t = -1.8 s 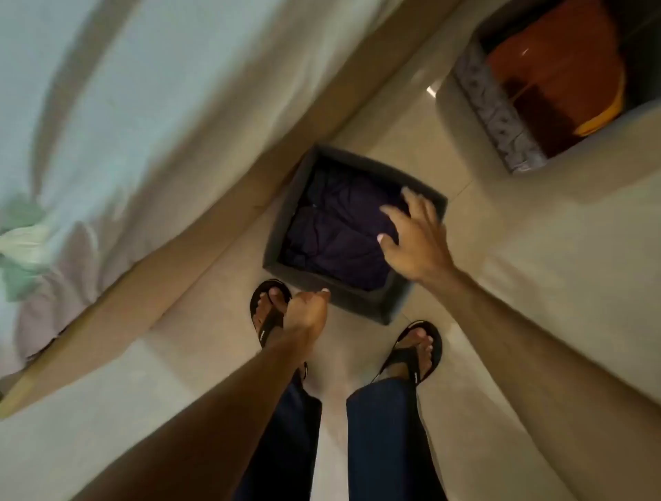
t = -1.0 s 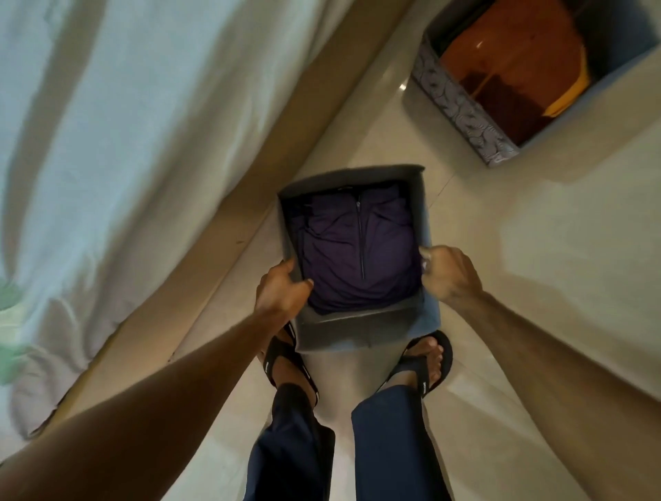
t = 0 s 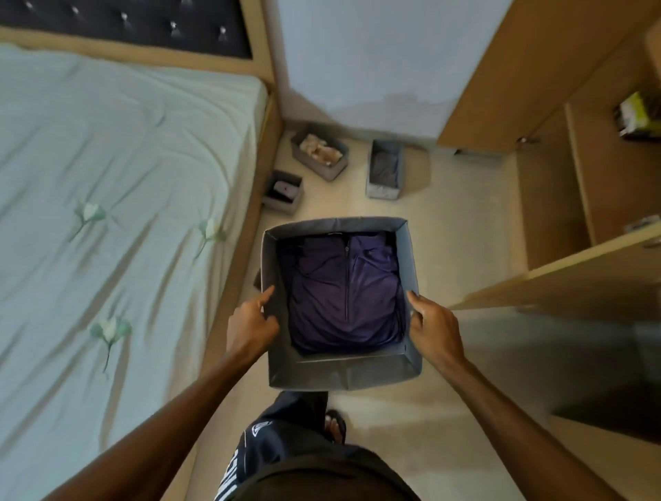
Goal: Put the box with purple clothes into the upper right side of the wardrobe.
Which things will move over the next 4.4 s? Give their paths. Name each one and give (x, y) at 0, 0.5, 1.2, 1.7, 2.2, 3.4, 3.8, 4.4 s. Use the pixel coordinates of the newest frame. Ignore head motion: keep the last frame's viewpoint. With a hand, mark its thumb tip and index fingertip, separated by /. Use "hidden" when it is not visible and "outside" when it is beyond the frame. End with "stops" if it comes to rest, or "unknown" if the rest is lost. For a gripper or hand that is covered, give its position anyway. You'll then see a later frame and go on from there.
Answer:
fabric box with purple clothes: (342, 302) (399, 129) outside outside outside outside outside outside
left hand: (271, 324)/(273, 286) (328, 145)/(335, 118) outside outside outside outside outside outside
right hand: (419, 313)/(410, 291) (464, 172)/(461, 155) (653, 38)/(658, 25) outside outside outside outside outside

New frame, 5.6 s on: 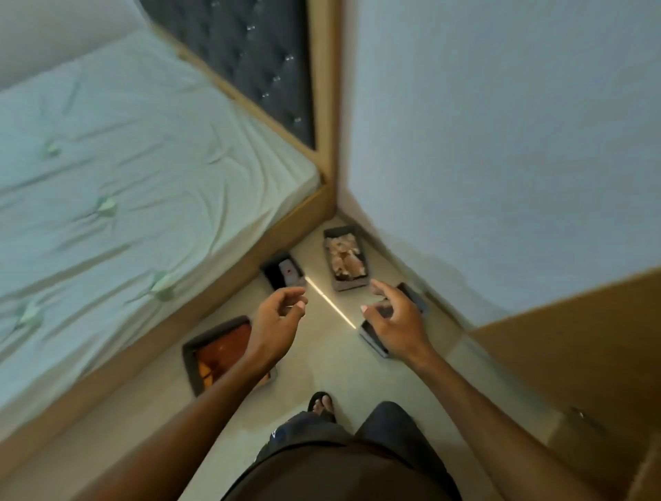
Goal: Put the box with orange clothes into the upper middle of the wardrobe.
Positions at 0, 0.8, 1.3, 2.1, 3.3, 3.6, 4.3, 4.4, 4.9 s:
fabric box with orange clothes: (222, 356) (222, 356) (217, 365) (242, 322) (589, 397) outside outside outside hidden
left hand: (303, 306)/(306, 293) (207, 375)/(205, 373) (236, 391)/(241, 389) (206, 353)/(210, 340) (520, 310)/(567, 283) outside outside outside outside
right hand: (363, 306)/(371, 280) (230, 345)/(230, 334) (228, 343)/(222, 338) (296, 305)/(294, 308) outside outside unknown

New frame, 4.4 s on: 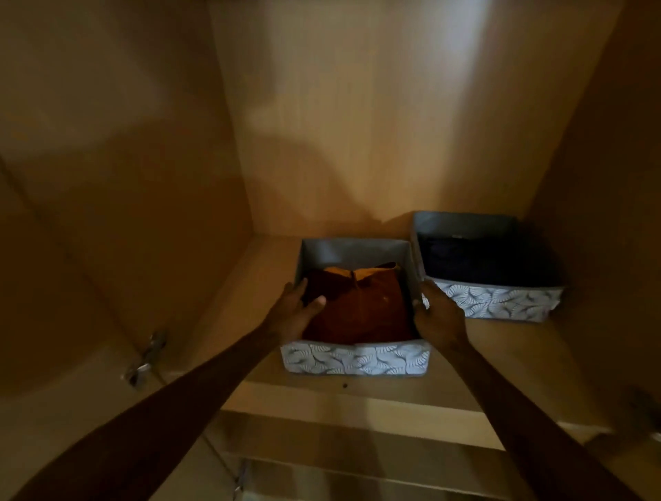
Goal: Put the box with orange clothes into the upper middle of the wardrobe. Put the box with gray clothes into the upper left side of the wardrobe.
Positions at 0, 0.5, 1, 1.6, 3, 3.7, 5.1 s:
fabric box with orange clothes: (356, 308) (355, 273) (353, 257) (353, 252) hidden hidden hidden
left hand: (326, 298)/(306, 277) (326, 298)/(308, 272) (335, 303)/(316, 257) (326, 290)/(306, 255) outside unknown
right hand: (419, 301)/(417, 283) (380, 320)/(392, 276) (381, 301)/(383, 256) (374, 306)/(381, 260) outside outside outside

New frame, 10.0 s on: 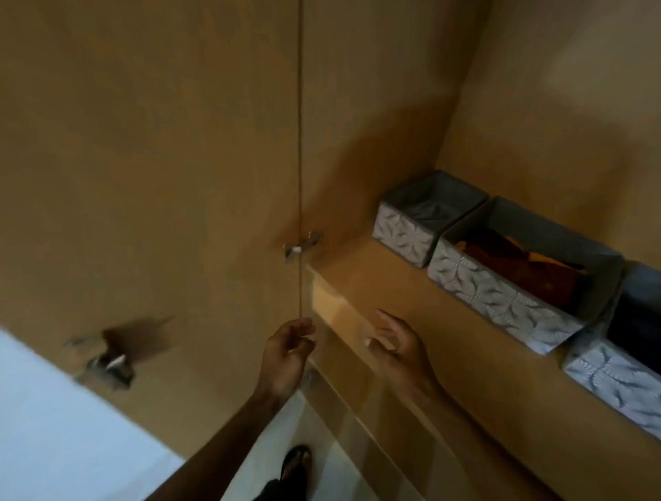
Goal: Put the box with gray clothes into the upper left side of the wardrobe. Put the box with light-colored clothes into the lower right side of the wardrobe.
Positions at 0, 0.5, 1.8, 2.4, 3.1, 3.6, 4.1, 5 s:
left hand: (311, 340)/(311, 323) outside outside outside outside outside outside outside
right hand: (367, 339)/(376, 308) outside/(165, 496) outside outside outside outside outside outside

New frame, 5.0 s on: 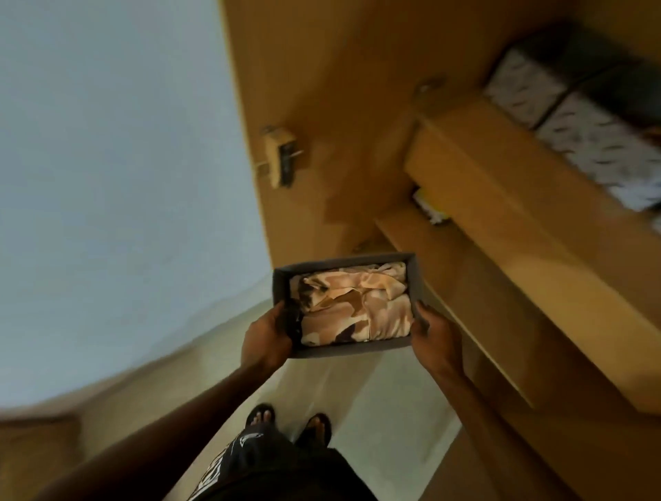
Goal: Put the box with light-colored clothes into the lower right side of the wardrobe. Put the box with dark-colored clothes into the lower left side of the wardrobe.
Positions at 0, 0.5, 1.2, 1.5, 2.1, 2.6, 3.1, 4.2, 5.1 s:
fabric box with beige patterned clothes: (349, 305) (538, 216) outside outside outside outside outside hidden hidden
left hand: (288, 321)/(293, 305) (450, 194)/(458, 171) outside outside outside outside (612, 270)/(621, 248) outside/(168, 479) outside
right hand: (417, 321)/(415, 303) (603, 285)/(615, 264) outside outside outside outside outside (276, 431)/(273, 398) outside

